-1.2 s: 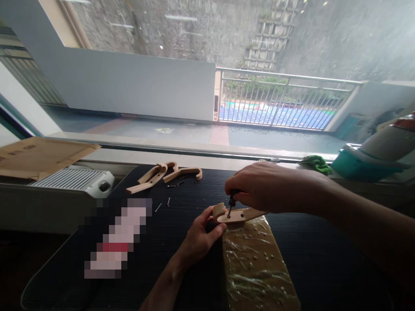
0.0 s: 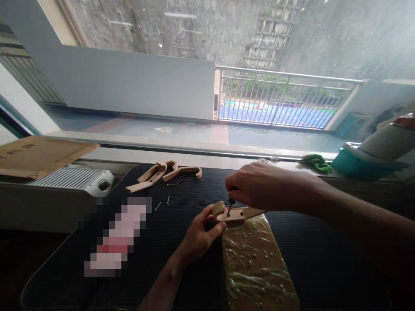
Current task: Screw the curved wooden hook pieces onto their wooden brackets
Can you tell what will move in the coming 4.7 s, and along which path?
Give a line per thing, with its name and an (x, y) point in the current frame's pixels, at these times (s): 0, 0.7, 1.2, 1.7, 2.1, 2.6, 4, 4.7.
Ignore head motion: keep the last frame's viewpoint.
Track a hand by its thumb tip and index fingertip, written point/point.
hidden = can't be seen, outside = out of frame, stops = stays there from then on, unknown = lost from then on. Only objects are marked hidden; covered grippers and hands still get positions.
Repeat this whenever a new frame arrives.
short black screwdriver: (231, 199) (232, 199) (231, 198) (231, 199) (232, 199) (232, 195) (234, 185) (234, 187)
curved wooden hook: (235, 214) (236, 214) (236, 214) (235, 214) (236, 215) (234, 214) (235, 205) (236, 205)
left hand: (226, 223)/(226, 209) (225, 224)/(226, 210) (225, 224)/(226, 209) (225, 224)/(226, 209) (228, 230)/(222, 202) (233, 232)/(221, 197) (233, 212)/(232, 203) (234, 212)/(232, 204)
right hand: (236, 194)/(242, 199) (238, 196)/(243, 200) (235, 192)/(241, 198) (239, 195)/(241, 202) (233, 193)/(239, 198) (230, 193)/(234, 194) (234, 180)/(226, 171) (236, 182)/(225, 174)

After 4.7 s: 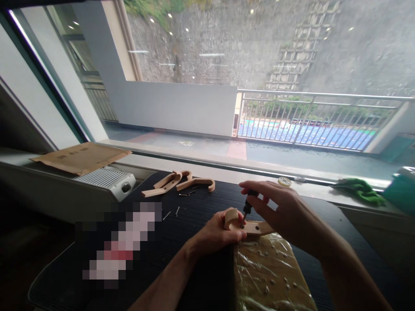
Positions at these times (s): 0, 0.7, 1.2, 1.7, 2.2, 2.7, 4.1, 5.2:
right hand: (250, 198)/(239, 187) (251, 198)/(237, 184) (249, 197)/(238, 181) (252, 198)/(242, 183) (252, 194)/(243, 183) (251, 198)/(238, 186) (250, 196)/(244, 192) (247, 196)/(246, 194)

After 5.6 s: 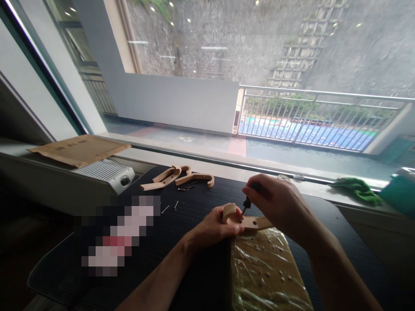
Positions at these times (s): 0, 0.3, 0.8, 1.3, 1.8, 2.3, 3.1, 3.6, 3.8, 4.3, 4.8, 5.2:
right hand: (246, 191)/(248, 193) (243, 194)/(241, 186) (245, 191)/(247, 191) (246, 190)/(247, 195) (246, 195)/(242, 189) (247, 194)/(243, 189) (247, 196)/(243, 192) (246, 196)/(244, 190) (246, 196)/(244, 193) (247, 195)/(245, 190) (247, 192)/(249, 194) (249, 194)/(249, 196)

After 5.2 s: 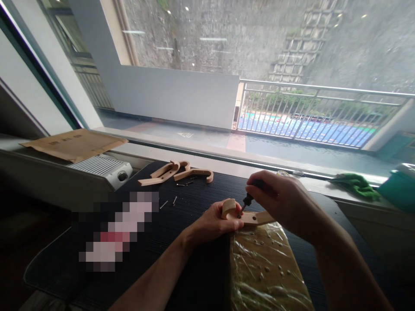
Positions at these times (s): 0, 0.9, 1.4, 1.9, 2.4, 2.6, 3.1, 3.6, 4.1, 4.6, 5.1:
right hand: (249, 189)/(249, 191) (245, 188)/(249, 190) (250, 188)/(250, 190) (244, 194)/(242, 188) (246, 191)/(243, 185) (248, 190)/(246, 188) (248, 194)/(244, 190) (249, 192)/(248, 188) (252, 187)/(255, 193) (250, 191)/(250, 193) (249, 194)/(245, 193)

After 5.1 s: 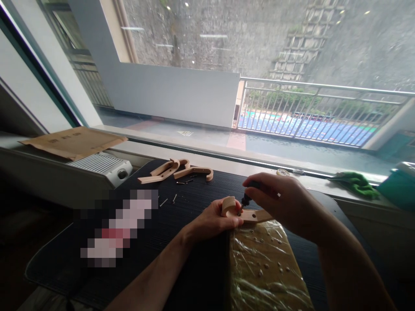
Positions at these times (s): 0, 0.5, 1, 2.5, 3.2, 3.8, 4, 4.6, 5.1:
right hand: (249, 191)/(245, 190) (246, 188)/(243, 184) (247, 186)/(248, 187) (242, 185)/(243, 185) (245, 184)/(250, 189) (241, 186)/(246, 189) (246, 187)/(244, 189) (241, 186)/(243, 191) (242, 187)/(246, 190)

